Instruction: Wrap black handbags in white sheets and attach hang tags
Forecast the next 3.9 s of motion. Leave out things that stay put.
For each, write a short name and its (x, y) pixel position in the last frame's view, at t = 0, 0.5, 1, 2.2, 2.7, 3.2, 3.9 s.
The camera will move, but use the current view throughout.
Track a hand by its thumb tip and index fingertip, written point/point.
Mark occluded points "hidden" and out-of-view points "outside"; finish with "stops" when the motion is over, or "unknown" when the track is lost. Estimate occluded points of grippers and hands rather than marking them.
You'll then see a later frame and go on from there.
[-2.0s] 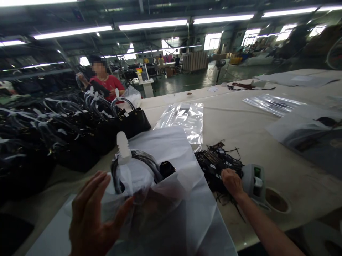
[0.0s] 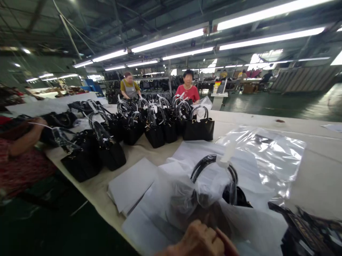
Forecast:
black handbag: (211, 203) (200, 185) (198, 192) (199, 190) (204, 194) stops
white wrapping sheet: (206, 210) (200, 194) (214, 211) (200, 206) (204, 209) (213, 206) (213, 206)
black hang tag with string: hidden (199, 207) (189, 193) (187, 191) (193, 213) (194, 222) (180, 223)
left hand: (217, 241)/(214, 238) (190, 193)/(192, 173) (191, 222)/(193, 212) (181, 176)/(180, 177) (178, 188)/(179, 189) (180, 201)/(181, 202) (182, 209)/(180, 214)

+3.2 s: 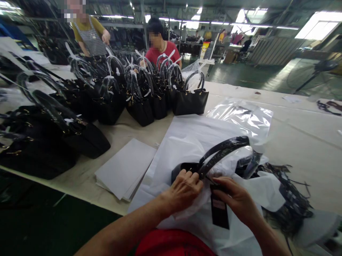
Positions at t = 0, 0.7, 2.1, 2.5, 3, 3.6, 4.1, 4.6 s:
black hang tag with string: (220, 208) (205, 212) (209, 186) (206, 182) (206, 186) (206, 185) (196, 189) (224, 215)
left hand: (198, 189)/(198, 190) (202, 197)/(200, 202) (205, 206)/(198, 203) (200, 213)/(204, 196) (196, 195)/(200, 193) (196, 189)/(200, 192) (183, 195)/(187, 198) (229, 254)/outside
right hand: (214, 190)/(212, 181) (211, 214)/(208, 206) (206, 193)/(204, 191) (201, 188)/(195, 189) (195, 196)/(192, 192) (195, 199)/(195, 200) (209, 193)/(208, 192) (223, 190)/(211, 196)

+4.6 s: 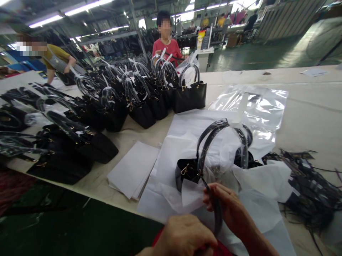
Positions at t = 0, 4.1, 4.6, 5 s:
black handbag: (190, 97) (191, 92) (191, 122) (222, 155)
left hand: (210, 247)/(214, 249) (194, 57)/(190, 59) (209, 40)/(204, 41) (241, 76)/(239, 74)

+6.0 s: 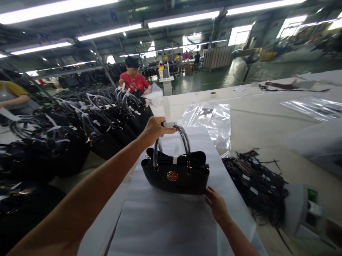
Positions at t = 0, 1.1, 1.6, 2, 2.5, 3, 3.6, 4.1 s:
black handbag: (175, 174) (180, 172) (181, 172) (181, 172) (181, 172) (181, 172) (178, 162) (176, 168)
white wrapping sheet: (174, 206) (174, 206) (174, 206) (178, 218) (183, 216) (187, 216) (186, 170) (188, 177)
right hand: (207, 191)/(205, 188) (204, 213)/(200, 205) outside outside outside (207, 190)/(209, 185) (186, 142)/(193, 127) (181, 144)/(187, 151)

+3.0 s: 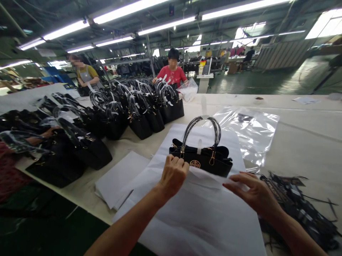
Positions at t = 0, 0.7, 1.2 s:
black handbag: (201, 162) (200, 154) (197, 158)
white wrapping sheet: (195, 203) (203, 167) (205, 172)
left hand: (183, 165)/(184, 170) (203, 165)/(203, 145) (199, 172)/(200, 155)
right hand: (226, 184)/(228, 182) (214, 137)/(225, 125) (210, 135)/(214, 144)

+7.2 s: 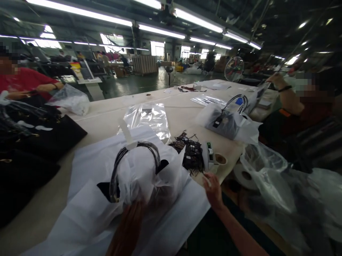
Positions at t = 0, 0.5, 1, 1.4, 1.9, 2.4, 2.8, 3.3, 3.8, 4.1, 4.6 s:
black handbag: (135, 186) (135, 186) (135, 186) (135, 186) (135, 186) (135, 186) (135, 186) (141, 186) (140, 177) (143, 176) (143, 176)
white wrapping sheet: (138, 188) (138, 189) (141, 190) (146, 186) (142, 190) (137, 193) (139, 190) (144, 190) (147, 179) stops
left hand: (134, 224)/(145, 207) (138, 226)/(147, 206) (135, 226)/(147, 205) (137, 225)/(144, 208) (134, 229)/(140, 212) (131, 223)/(140, 204) (132, 224)/(140, 206) (142, 150)/(135, 150) (135, 149)/(125, 156) (135, 162)/(112, 146) (182, 182)/(183, 180)

